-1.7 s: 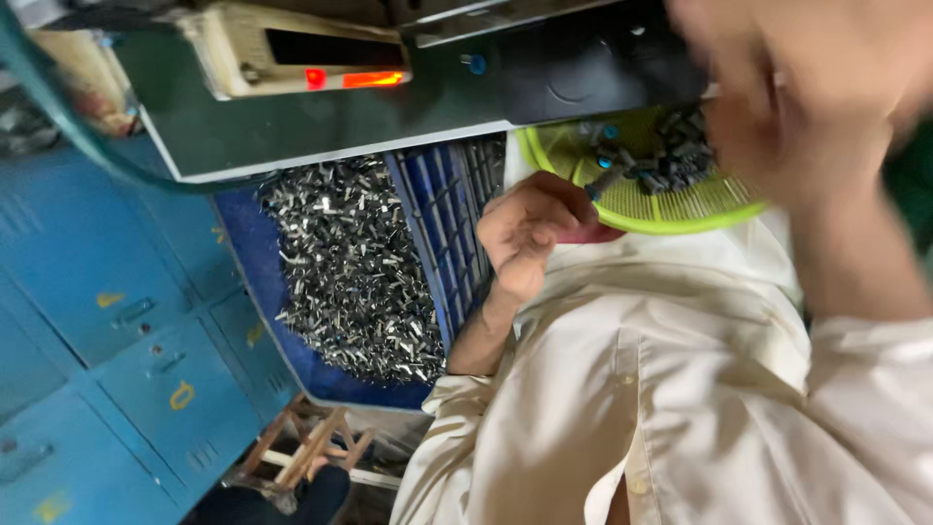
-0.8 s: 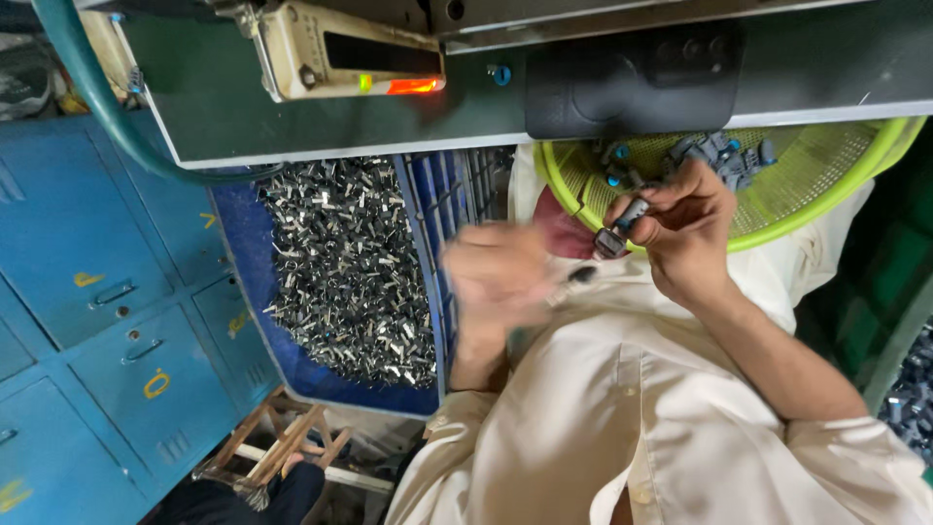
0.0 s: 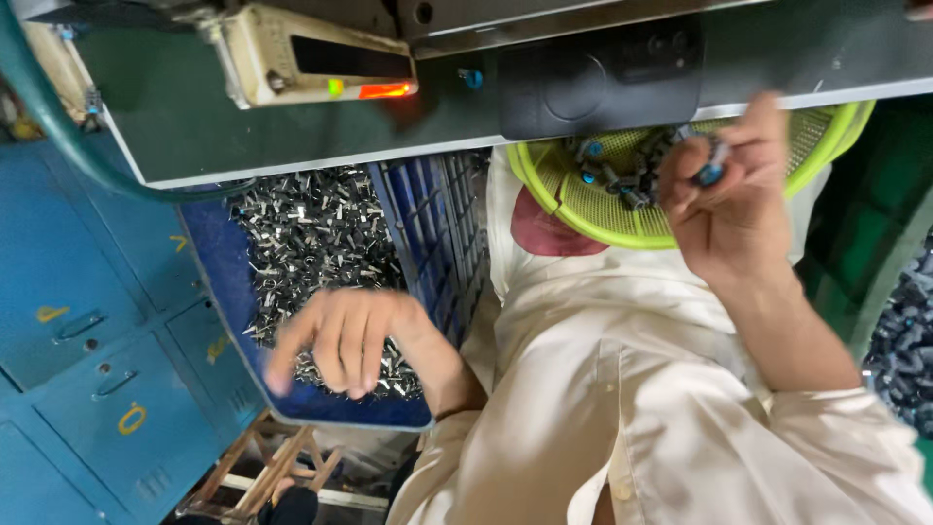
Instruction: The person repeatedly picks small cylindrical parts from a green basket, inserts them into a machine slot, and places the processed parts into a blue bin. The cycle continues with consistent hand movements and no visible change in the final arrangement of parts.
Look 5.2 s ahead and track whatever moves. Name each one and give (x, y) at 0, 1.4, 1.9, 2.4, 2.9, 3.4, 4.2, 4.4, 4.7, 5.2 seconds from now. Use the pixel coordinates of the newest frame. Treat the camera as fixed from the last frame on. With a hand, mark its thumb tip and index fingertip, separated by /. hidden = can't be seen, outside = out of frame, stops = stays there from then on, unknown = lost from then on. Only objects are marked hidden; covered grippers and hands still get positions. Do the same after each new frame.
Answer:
small grey cylindrical part with blue cap: (711, 165) (622, 229) (577, 152) (518, 50) outside hidden hidden hidden hidden hidden
left hand: (315, 362)/(317, 337) (589, 263)/(588, 223) (602, 182)/(594, 138) (698, 180)/(699, 151) (680, 175)/(715, 155) (698, 244)/(719, 214) (570, 221)/(564, 206) (578, 226)/(575, 211) (594, 212)/(598, 200) (590, 191)/(607, 161)
right hand: (705, 153)/(719, 146) (625, 225)/(627, 209) unknown

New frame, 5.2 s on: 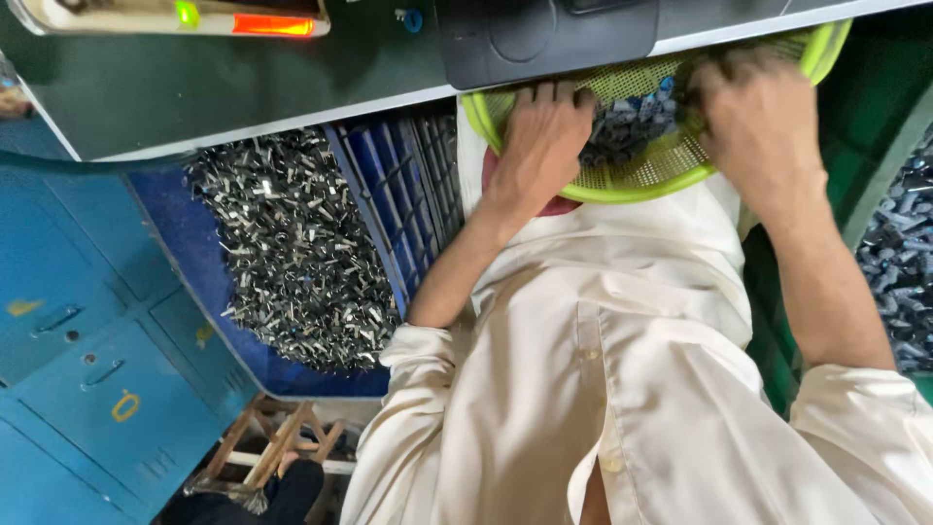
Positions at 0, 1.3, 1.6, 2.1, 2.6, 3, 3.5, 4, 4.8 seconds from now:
handful of grey and blue cylindrical parts: hidden hidden (687, 117) (647, 138) (645, 137) (653, 165) (856, 143) outside outside
small grey cylindrical part: hidden hidden (600, 138) (561, 149) (575, 159) (588, 167) (602, 183) (663, 177) hidden
left hand: (561, 140)/(577, 107) (575, 192)/(568, 167) (609, 148)/(594, 140) (599, 127)/(608, 154) (628, 179)/(679, 159) (621, 151)/(650, 124) (630, 160)/(678, 139) (707, 171)/(739, 152) outside
right hand: (695, 112)/(709, 99) (588, 181)/(600, 162) (665, 103)/(661, 108) (692, 95)/(662, 90) (691, 105)/(664, 99) (652, 136)/(639, 130) unknown

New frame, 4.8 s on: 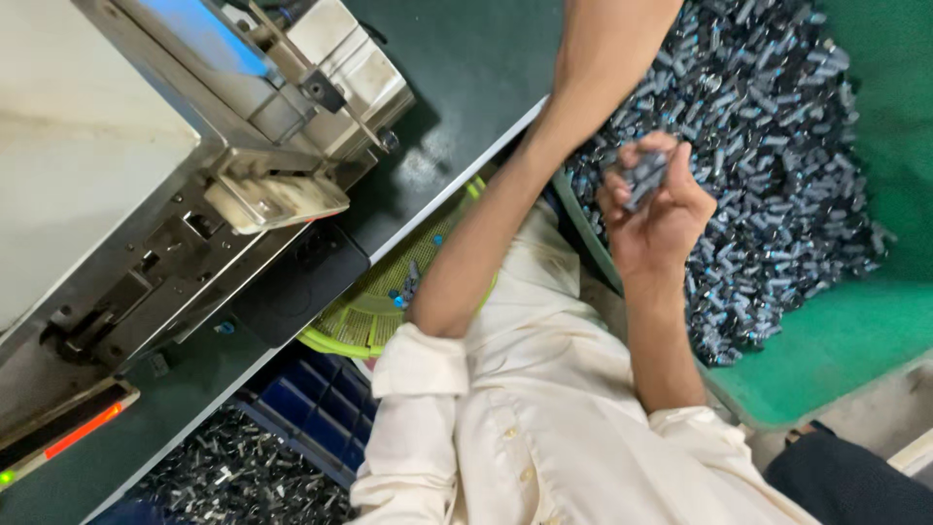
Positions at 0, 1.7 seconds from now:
left hand: outside (397, 309)/(399, 299)
right hand: (692, 147)/(655, 146) (542, 212)/(541, 202)

